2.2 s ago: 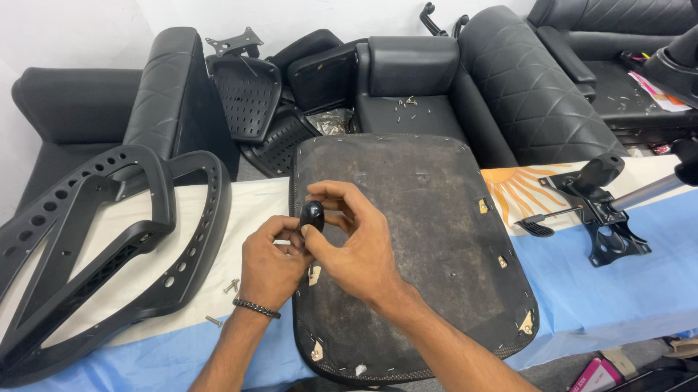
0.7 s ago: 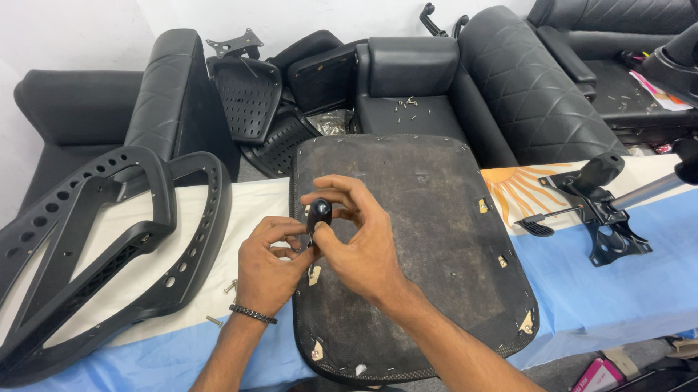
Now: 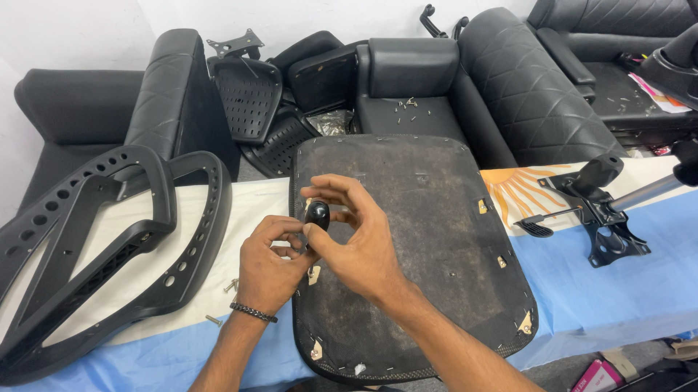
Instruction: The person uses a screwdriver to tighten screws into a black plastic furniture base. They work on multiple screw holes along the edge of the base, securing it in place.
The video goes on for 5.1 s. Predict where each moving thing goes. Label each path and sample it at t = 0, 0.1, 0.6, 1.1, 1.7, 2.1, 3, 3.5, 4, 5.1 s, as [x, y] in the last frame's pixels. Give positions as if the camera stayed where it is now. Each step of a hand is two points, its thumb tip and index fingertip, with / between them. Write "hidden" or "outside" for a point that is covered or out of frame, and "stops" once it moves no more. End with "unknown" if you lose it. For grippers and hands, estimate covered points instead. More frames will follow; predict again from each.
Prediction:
black-handled screwdriver: [316, 220] [316, 221] [307, 221] [308, 220] [316, 221] [317, 220] [315, 221] [316, 222] [317, 224] [320, 234]
left hand: [323, 247]/[313, 231] [323, 248]/[312, 230] [318, 247]/[311, 231] [318, 247]/[310, 232] [323, 249]/[310, 232] [324, 246]/[312, 233] [317, 248]/[312, 234] [320, 252]/[308, 238] [323, 257]/[312, 236] [319, 280]/[316, 275]
right hand: [313, 230]/[315, 182] [311, 230]/[315, 183] [310, 235]/[312, 184] [308, 234]/[312, 184] [313, 228]/[314, 183] [310, 228]/[321, 188] [311, 231]/[309, 204] [307, 231]/[311, 205] [302, 227]/[307, 206] [315, 239]/[330, 219]

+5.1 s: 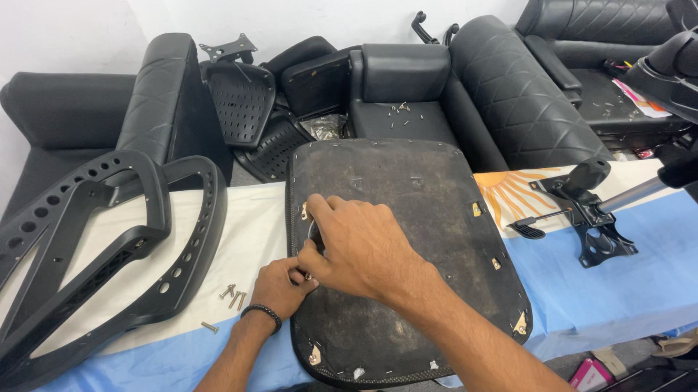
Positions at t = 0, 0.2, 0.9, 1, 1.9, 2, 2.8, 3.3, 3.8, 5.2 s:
right hand: [311, 244]/[326, 224] [299, 247]/[322, 223] [310, 245]/[324, 227] [313, 252]/[319, 221] [314, 250]/[323, 222] [316, 258]/[326, 227] [306, 246]/[324, 230] [306, 245]/[326, 229] [306, 247]/[320, 231] [307, 241]/[322, 229]

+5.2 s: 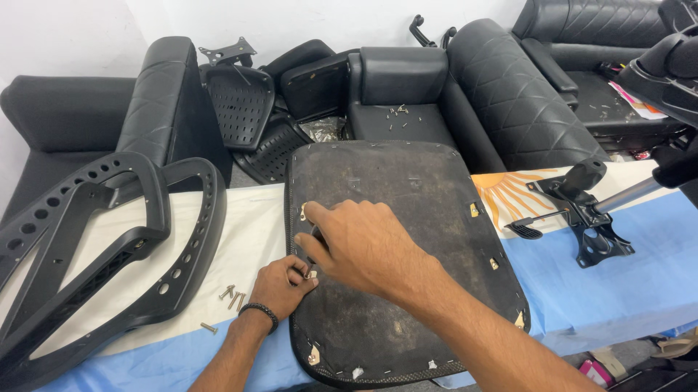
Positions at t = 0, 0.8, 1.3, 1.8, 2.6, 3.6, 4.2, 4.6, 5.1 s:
black-handled screwdriver: [317, 238] [317, 247] [313, 250] [313, 251] [306, 254] [316, 254] [319, 254] [314, 252] [313, 255]
right hand: [307, 242]/[321, 230] [309, 265]/[322, 231] [319, 265]/[322, 239] [302, 274]/[322, 240] [300, 277]/[311, 250] [314, 278]/[325, 253] [320, 266]/[328, 260] [302, 274]/[324, 247] [304, 278]/[334, 250]

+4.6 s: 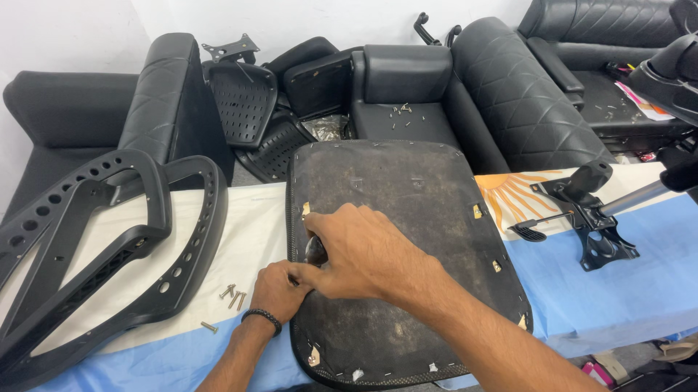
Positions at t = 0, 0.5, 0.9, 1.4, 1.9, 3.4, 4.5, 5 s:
black-handled screwdriver: [315, 253] [314, 255] [324, 257] [324, 258] [320, 258] [326, 262] stops
right hand: [303, 274]/[326, 247] [305, 278]/[335, 250] [342, 270]/[328, 258] [327, 261]/[340, 261] [333, 269]/[330, 258] [325, 277]/[324, 258] [331, 274]/[332, 258] [329, 268]/[350, 270]

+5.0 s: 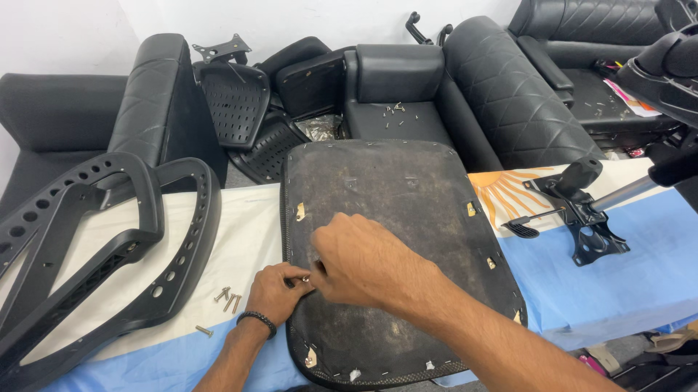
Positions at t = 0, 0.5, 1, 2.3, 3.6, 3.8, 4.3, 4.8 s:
right hand: [324, 268]/[344, 269] [322, 266]/[337, 270] [320, 286]/[321, 276] [332, 286]/[334, 274] [328, 270]/[347, 273] [320, 286]/[336, 282] [341, 270]/[357, 272] [333, 276]/[356, 278]

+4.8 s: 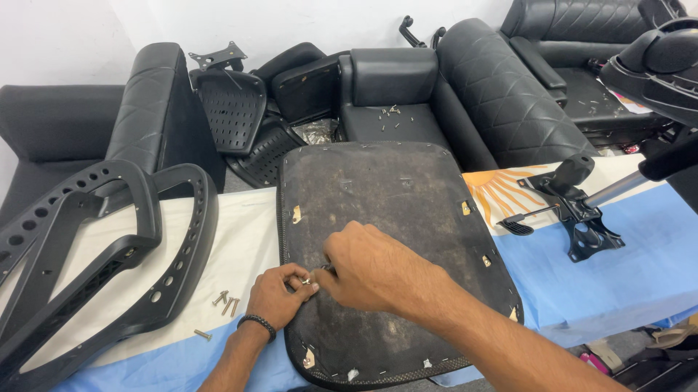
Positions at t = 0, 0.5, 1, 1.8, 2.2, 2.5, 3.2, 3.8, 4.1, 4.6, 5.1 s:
black-handled screwdriver: [328, 268] [324, 266] [299, 287] [303, 295] [307, 298] [306, 305] [328, 349] [302, 349] [307, 346] [297, 355] [280, 366]
small metal screw: [305, 281] [296, 276] [241, 286] [235, 296] [220, 308] [207, 320] [163, 356] stops
left hand: [316, 289]/[310, 285] [310, 278]/[305, 278] [256, 287]/[249, 281] [243, 302]/[235, 289] [249, 308]/[238, 292] [267, 311]/[246, 284] [281, 360]/[277, 338] [281, 354]/[279, 344] [277, 363]/[279, 353] [277, 362]/[278, 357] [276, 369]/[277, 356]
right hand: [330, 278]/[352, 279] [354, 274]/[331, 266] [314, 291]/[317, 302] [325, 290]/[320, 303] [329, 292]/[328, 305] [328, 298]/[327, 311] [348, 356]/[356, 343] [315, 352]/[330, 334] [319, 351]/[332, 334] [308, 358]/[329, 343] [290, 349]/[313, 343]

